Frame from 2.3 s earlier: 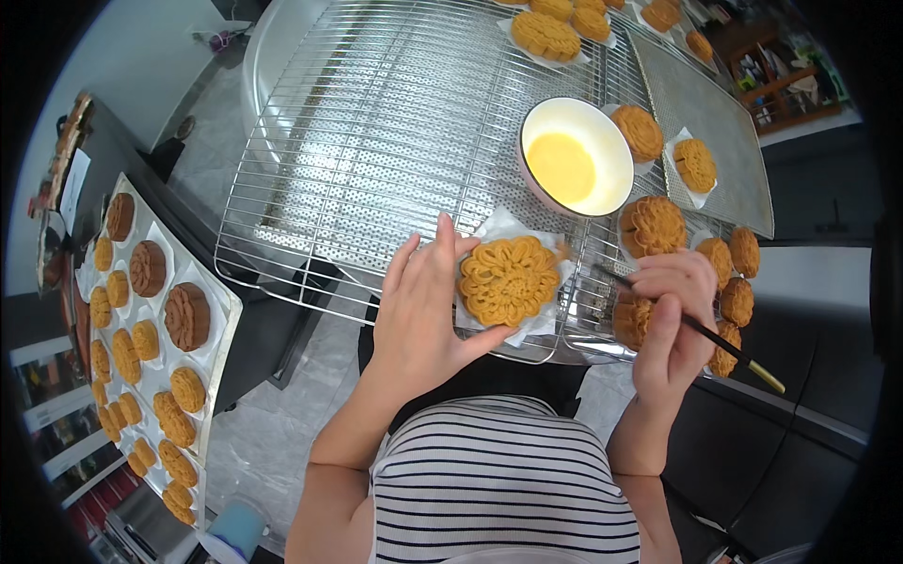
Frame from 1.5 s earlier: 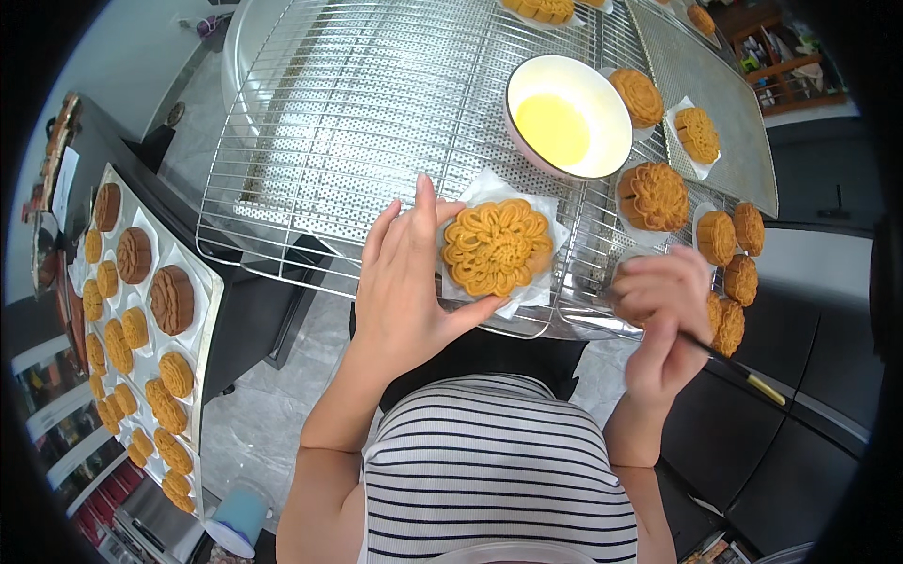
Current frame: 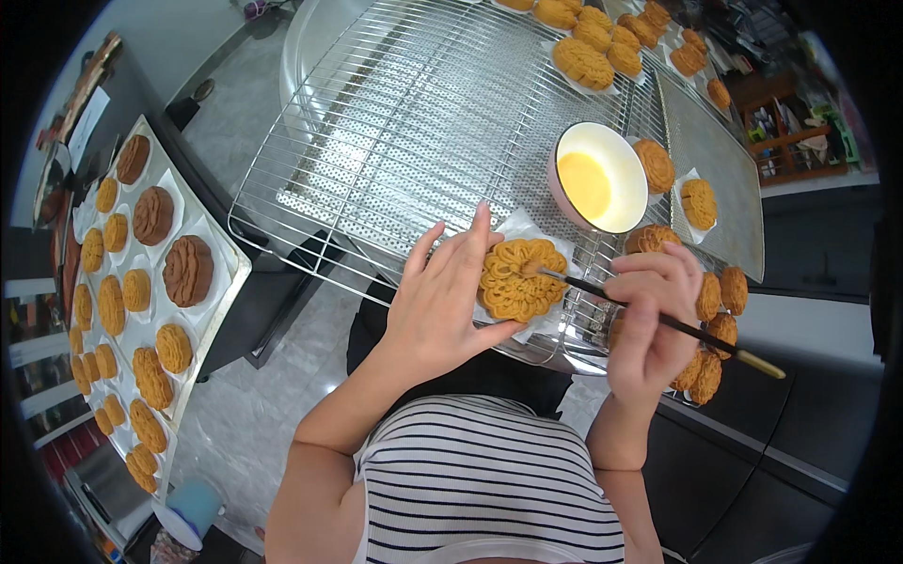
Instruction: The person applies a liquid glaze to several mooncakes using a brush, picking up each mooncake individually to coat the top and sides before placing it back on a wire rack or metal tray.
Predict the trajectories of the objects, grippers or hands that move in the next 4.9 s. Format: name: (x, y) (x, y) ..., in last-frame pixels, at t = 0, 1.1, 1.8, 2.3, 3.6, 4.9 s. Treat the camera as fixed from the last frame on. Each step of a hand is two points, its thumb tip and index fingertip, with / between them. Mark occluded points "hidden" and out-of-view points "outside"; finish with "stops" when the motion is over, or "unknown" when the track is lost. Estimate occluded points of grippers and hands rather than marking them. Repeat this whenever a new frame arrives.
black-handled glazing brush with gold tip: (656, 316) (681, 312) (643, 360) (668, 345) (624, 321) (672, 345)
right hand: (605, 290)/(597, 292) (655, 291)/(641, 290) (626, 344)/(612, 341) (650, 326)/(638, 323) (607, 303)/(589, 307) (648, 329)/(631, 322)

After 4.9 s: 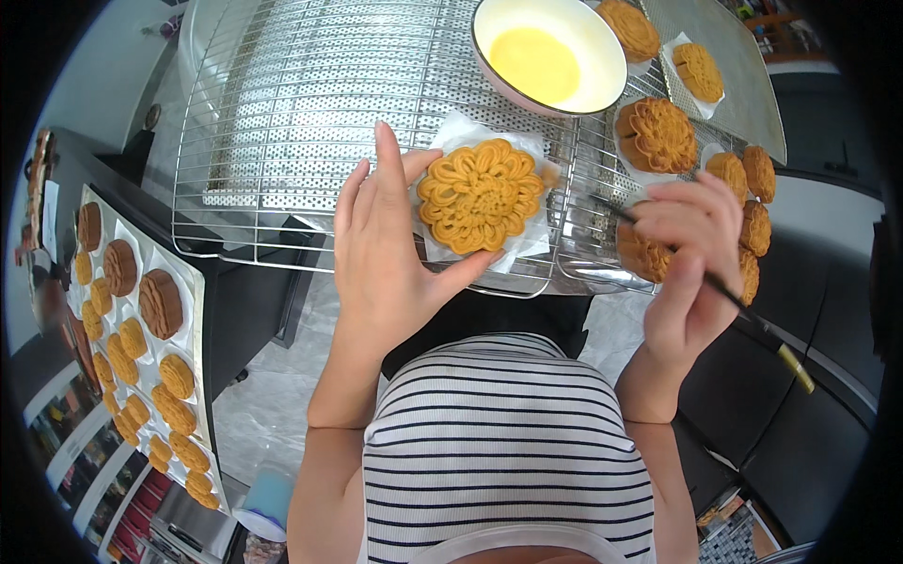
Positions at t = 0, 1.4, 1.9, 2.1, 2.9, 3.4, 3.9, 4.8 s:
black-handled glazing brush with gold tip: (691, 265) (755, 116) (645, 293) (674, 279) (691, 269) (621, 322) (631, 299) (597, 265)
right hand: (654, 245)/(631, 235) (738, 85)/(706, 89) (652, 280)/(619, 268) (656, 277)/(631, 256) (659, 269)/(634, 252) (631, 301)/(600, 278) (630, 285)/(600, 272) (550, 223)/(537, 223)

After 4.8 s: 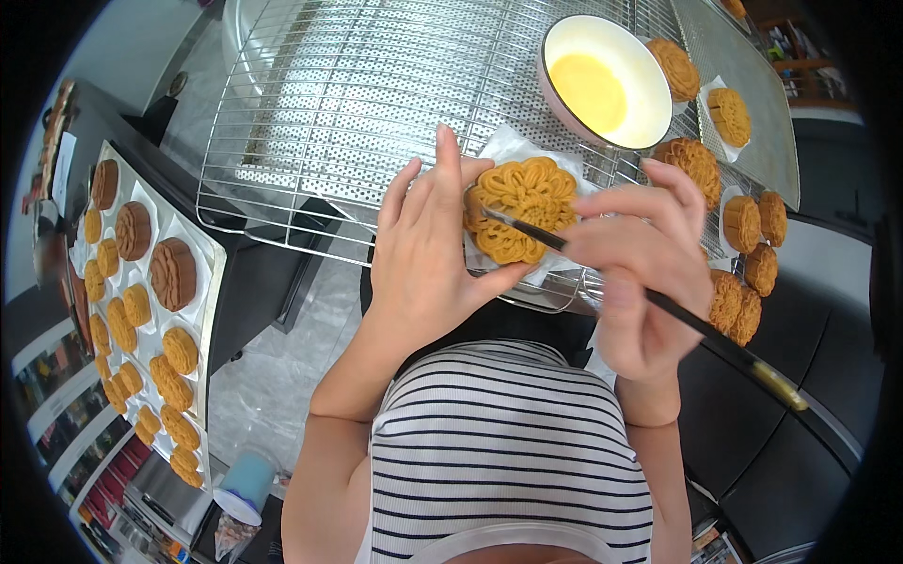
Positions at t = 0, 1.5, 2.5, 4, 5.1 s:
black-handled glazing brush with gold tip: (642, 292) (671, 341) (751, 308) (740, 385) (746, 378)
flower-patterned mooncake on paper liner: (522, 210) (516, 206) (482, 209) (800, 184) (792, 165)
left hand: (523, 262)/(438, 116) (509, 253)/(488, 104) (517, 273)/(437, 79) (778, 185)/(793, 128) (643, 24)/(634, 6)
right hand: (609, 248)/(591, 245) (631, 306)/(633, 300) (767, 304)/(743, 285) (747, 397)/(742, 381) (755, 394)/(752, 377)

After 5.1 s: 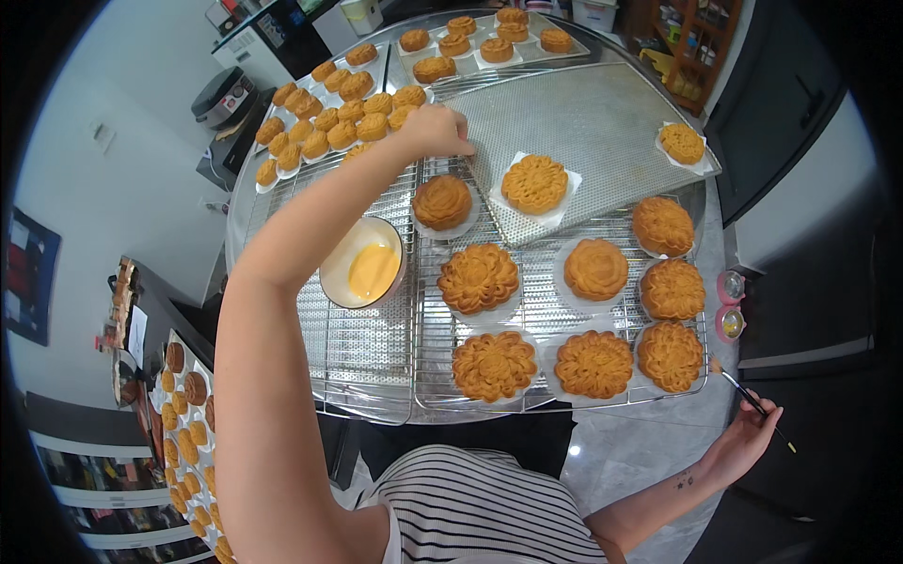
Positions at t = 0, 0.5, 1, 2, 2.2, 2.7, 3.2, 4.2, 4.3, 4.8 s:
black-handled glazing brush with gold tip: (755, 405) (760, 397) (759, 386) (760, 377) (761, 379) (755, 377) (764, 381) (410, 220) (411, 221) (471, 221)
round rose-patterned mooncake on paper liner: (442, 202) (442, 202) (450, 200) (418, 375) stops
flower-patterned mooncake on paper liner: (367, 163) (367, 163) (367, 163) (367, 163) (367, 163) (373, 159) (380, 166) (352, 359) (354, 360) (362, 359)
left hand: (466, 153)/(456, 142) (462, 167)/(445, 127) (449, 231)/(464, 150) (408, 405)/(442, 314) (417, 403)/(439, 322) (375, 183)/(348, 136) (386, 191)/(366, 141) (369, 383)/(308, 329) (372, 387)/(302, 330) (374, 396)/(307, 324)
right hand: (776, 413)/(762, 399) (782, 407)/(763, 395) (782, 400)/(765, 385) (787, 395)/(771, 384) (786, 393)/(770, 384) (784, 392)/(764, 381) (787, 379)/(764, 367) (382, 234)/(402, 236) (383, 235)/(406, 236) (459, 203)/(463, 218)

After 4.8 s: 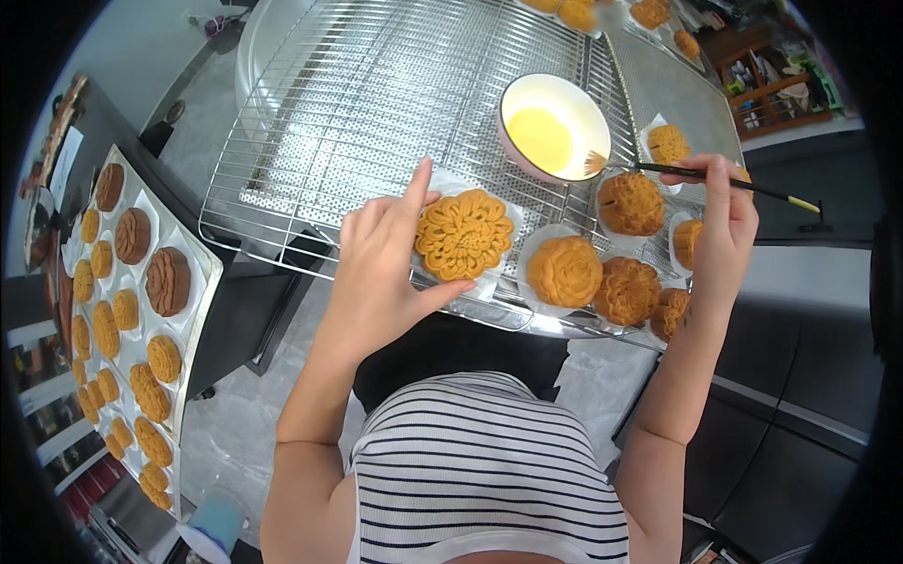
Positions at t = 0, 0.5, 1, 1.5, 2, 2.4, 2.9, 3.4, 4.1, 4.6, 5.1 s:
black-handled glazing brush with gold tip: (705, 175) (607, 327) (595, 335) (686, 227) (711, 169) (717, 181) (565, 231) (629, 234) (625, 250) (603, 319) (621, 307)
left hand: (461, 286)/(423, 161) (459, 290)/(417, 168) (452, 288)/(407, 174) (457, 286)/(410, 174) (458, 287)/(409, 178) (450, 290)/(394, 180) (448, 290)/(388, 182) (454, 292)/(394, 180) (456, 291)/(397, 182) (452, 288)/(394, 181) (448, 284)/(393, 176)
right hand: (718, 162)/(685, 161) (578, 309)/(570, 297) (575, 303)/(559, 301) (691, 203)/(650, 200) (696, 148)/(671, 155) (718, 158)/(684, 167) (574, 213)/(544, 225) (611, 219)/(587, 219) (616, 227)/(594, 227) (572, 296)/(562, 291) (608, 290)/(582, 289)

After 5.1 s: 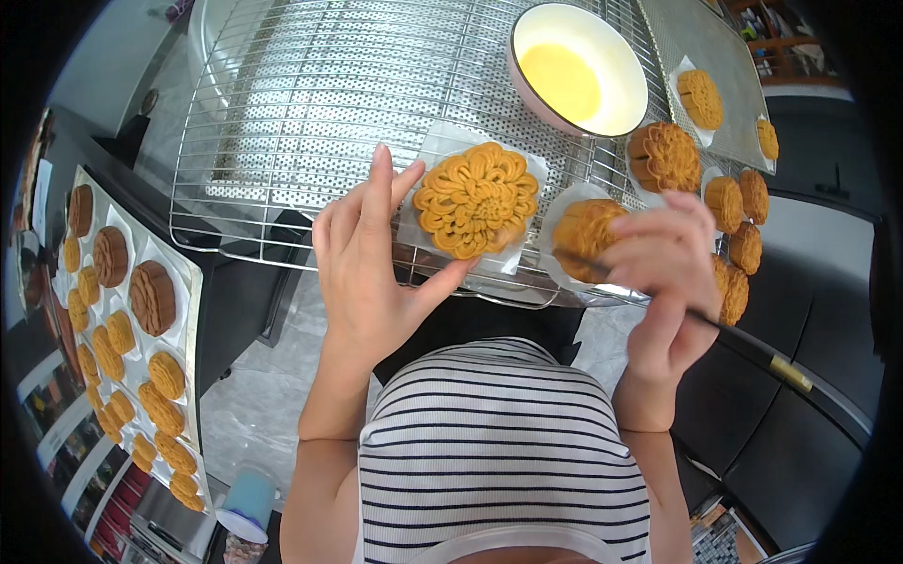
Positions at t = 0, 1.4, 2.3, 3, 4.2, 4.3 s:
black-handled glazing brush with gold tip: (666, 302) (766, 194) (633, 246) (632, 221) (692, 173) (670, 230)
left hand: (458, 254)/(379, 141) (465, 256)/(391, 142) (471, 264)/(400, 136) (478, 264)/(400, 137) (469, 256)/(392, 137) (469, 256)/(391, 137)
right hand: (654, 283)/(620, 273) (788, 198)/(750, 174) (648, 248)/(596, 240) (633, 199)/(585, 202) (691, 159)/(649, 158) (665, 196)/(634, 187)

